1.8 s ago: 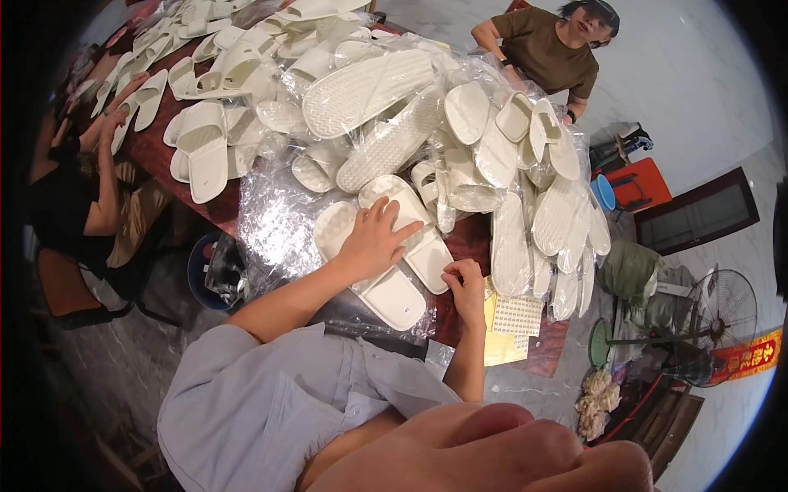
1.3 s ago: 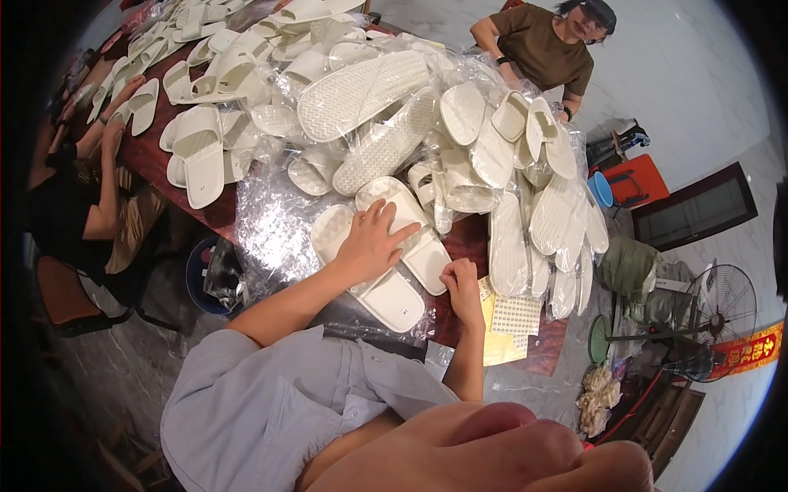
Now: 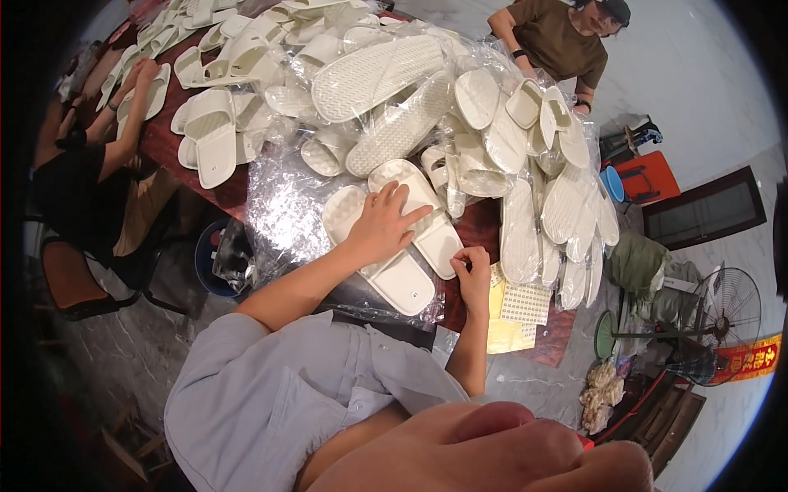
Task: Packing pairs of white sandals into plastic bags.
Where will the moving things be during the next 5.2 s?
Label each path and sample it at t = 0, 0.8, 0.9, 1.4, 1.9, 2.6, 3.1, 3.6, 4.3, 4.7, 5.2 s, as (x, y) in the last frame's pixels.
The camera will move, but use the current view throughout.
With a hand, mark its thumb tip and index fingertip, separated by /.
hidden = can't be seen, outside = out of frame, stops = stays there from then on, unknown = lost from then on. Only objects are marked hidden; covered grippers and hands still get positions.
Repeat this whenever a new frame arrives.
pair of white sandals: (396, 235) (396, 235) (396, 235) (396, 235) (396, 235) (398, 232) (377, 195) (236, 136) (274, 55) (240, 57) (240, 57)
right hand: (453, 264)/(459, 259) (456, 263)/(460, 259) (456, 263)/(460, 258) (456, 262)/(460, 257) (415, 295)/(413, 290) (388, 308)/(388, 298) (391, 286)/(401, 252) unknown

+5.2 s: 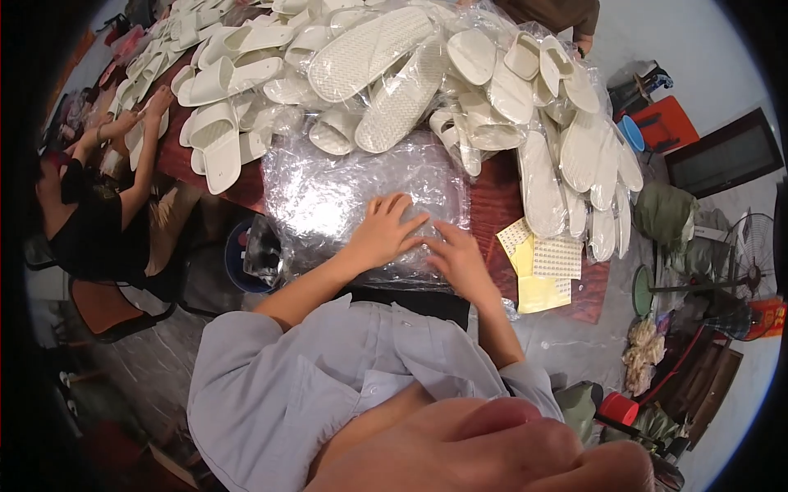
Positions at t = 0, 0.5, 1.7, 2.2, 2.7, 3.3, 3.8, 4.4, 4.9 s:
pair of white sandals: (492, 74) (492, 74) (520, 190) (287, 231) (333, 188) (287, 224) (312, 233) (368, 218) (360, 225)
clear plastic bag: (492, 74) (492, 74) (539, 188) (293, 236) (338, 198) (298, 229) (321, 238) (374, 220) (362, 224)
left hand: (418, 242)/(427, 216) (418, 244)/(427, 217) (423, 238)/(435, 209) (427, 239)/(433, 209) (432, 241)/(438, 212) (428, 241)/(429, 211) (407, 234)/(435, 218) (401, 325)/(439, 309) (350, 199)/(340, 168)
right hand: (430, 262)/(430, 239) (481, 118)/(501, 79) (628, 137)/(628, 120) (307, 188)/(269, 190) (448, 211)/(443, 186) (373, 202)/(352, 164) (423, 199)/(410, 151) (436, 212)/(413, 181) (395, 229)/(372, 204)

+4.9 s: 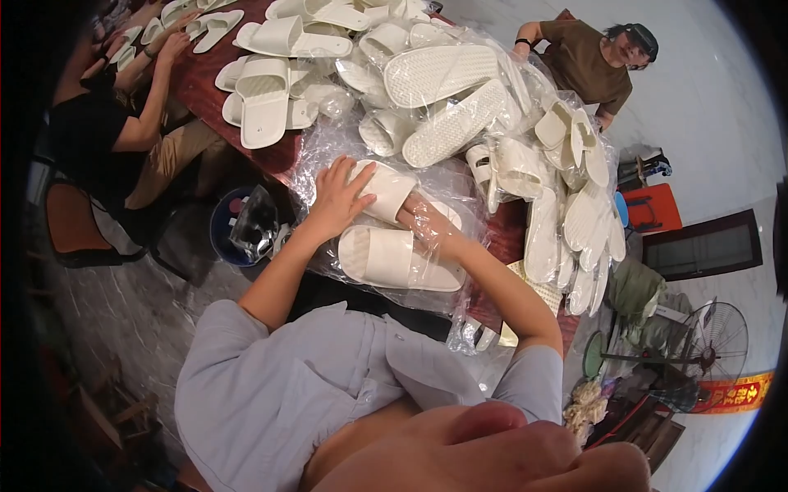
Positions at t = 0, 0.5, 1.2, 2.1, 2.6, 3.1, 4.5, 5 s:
pair of white sandals: (396, 228) (421, 229) (456, 258) (553, 303) (316, 250) (436, 216) (443, 240) (443, 240)
clear plastic bag: (394, 228) (383, 227) (360, 201) stops
left hand: (373, 201)/(374, 168) (372, 203)/(368, 167) (413, 229)/(428, 188) (420, 230)/(429, 200) (417, 228)/(427, 201) (415, 218)/(424, 189) (451, 227)/(473, 204) (447, 239)/(463, 210)
right hand: (405, 241)/(392, 212) (417, 241)/(410, 221) (451, 255)/(449, 230) (559, 297)/(559, 283) (345, 206)/(327, 185) (454, 203)/(452, 192) (476, 275)/(480, 269) (468, 283)/(474, 280)

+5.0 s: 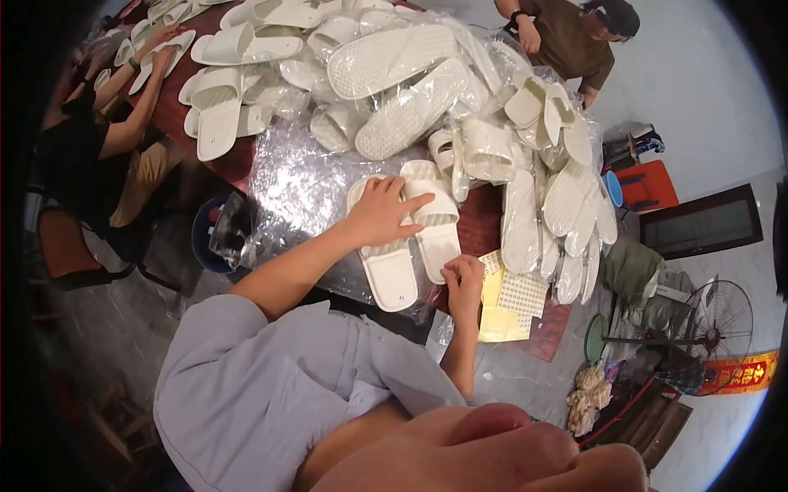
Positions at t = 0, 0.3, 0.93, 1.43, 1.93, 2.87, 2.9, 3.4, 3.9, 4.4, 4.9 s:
pair of white sandals: (409, 234) (409, 234) (409, 234) (409, 234) (409, 234) (409, 234) (409, 234) (409, 234) (409, 234) (411, 230) (426, 238)
left hand: (417, 229)/(432, 197) (418, 228)/(432, 196) (418, 228)/(433, 196) (418, 229)/(432, 197) (418, 228)/(433, 196) (418, 229)/(432, 197) (418, 229)/(431, 197) (419, 229)/(433, 196) (422, 228)/(435, 196) (395, 206)/(406, 183) (383, 201)/(390, 183)
right hand: (445, 274)/(450, 270) (443, 270)/(450, 265) (444, 270)/(450, 266) (443, 271)/(450, 267) (444, 273)/(450, 267) (445, 277)/(452, 270) (445, 277)/(452, 269) (447, 276)/(456, 267) (455, 268)/(461, 262) (399, 251)/(403, 236) (437, 251)/(435, 236)

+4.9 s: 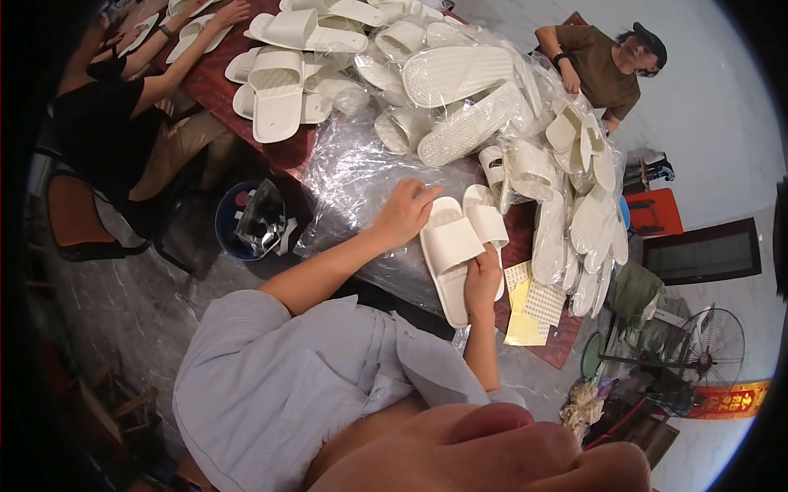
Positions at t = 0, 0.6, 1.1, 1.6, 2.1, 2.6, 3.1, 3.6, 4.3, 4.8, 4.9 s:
pair of white sandals: (465, 246) (513, 256) (409, 13) (329, 1) stops
pair of white sandals: (463, 98) (463, 98) (463, 98) (463, 98) (459, 108) (416, 209) (435, 167) (398, 227) stops
clear plastic bag: (463, 98) (463, 98) (463, 98) (463, 98) (458, 112) (416, 209) (429, 173) (398, 232) stops
left hand: (430, 207)/(439, 191) (452, 245)/(464, 218) (454, 251)/(467, 223) (447, 249)/(460, 221) (444, 246)/(457, 219) (442, 225)/(447, 201) (435, 275)/(450, 245) (380, 230)/(404, 202) (362, 167)/(368, 156) (360, 145)/(364, 127) (365, 146)/(364, 130)
right hand: (473, 259)/(473, 245) (522, 269)/(520, 256) outside (487, 100)/(456, 49) (512, 117)/(524, 97) (439, 253)/(441, 242) (458, 217)/(475, 206) (407, 292)/(408, 255) (474, 258)/(459, 247) (456, 269)/(436, 238) (456, 268)/(435, 241)

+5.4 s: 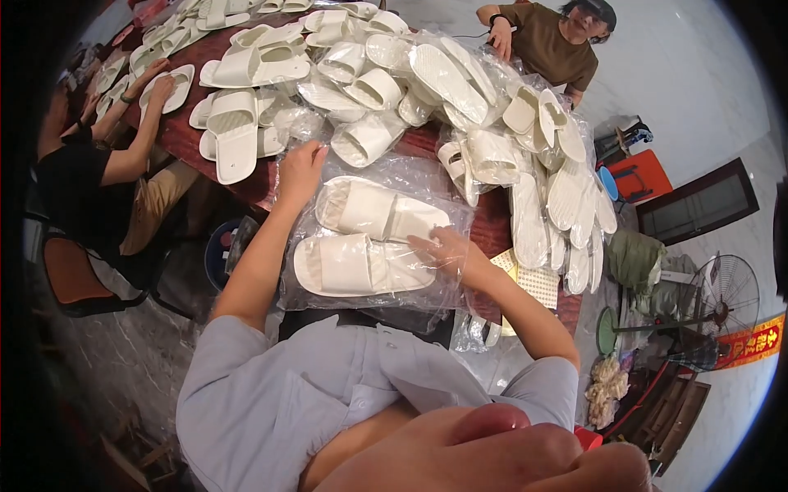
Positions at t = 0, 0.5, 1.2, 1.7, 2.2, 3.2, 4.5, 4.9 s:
pair of white sandals: (373, 239) (368, 235) (417, 246) (412, 228) (391, 240) (486, 265) (429, 227) (425, 226)
clear plastic bag: (373, 242) (368, 240) (382, 246) (364, 241) (326, 234) (333, 241) stops
left hand: (327, 151)/(319, 153) (326, 153)/(322, 151) (351, 173)/(361, 140) (393, 220)/(396, 175) (367, 219)/(365, 189) (420, 232)/(421, 203) (396, 187)/(395, 158) (439, 216)/(449, 190)
right hand: (434, 265)/(411, 245) (365, 258)/(357, 247) (415, 259)/(404, 242) (416, 241)/(407, 217) (394, 251)/(397, 248) (497, 276)/(488, 266) (430, 227)/(427, 218) (486, 257)/(487, 251)

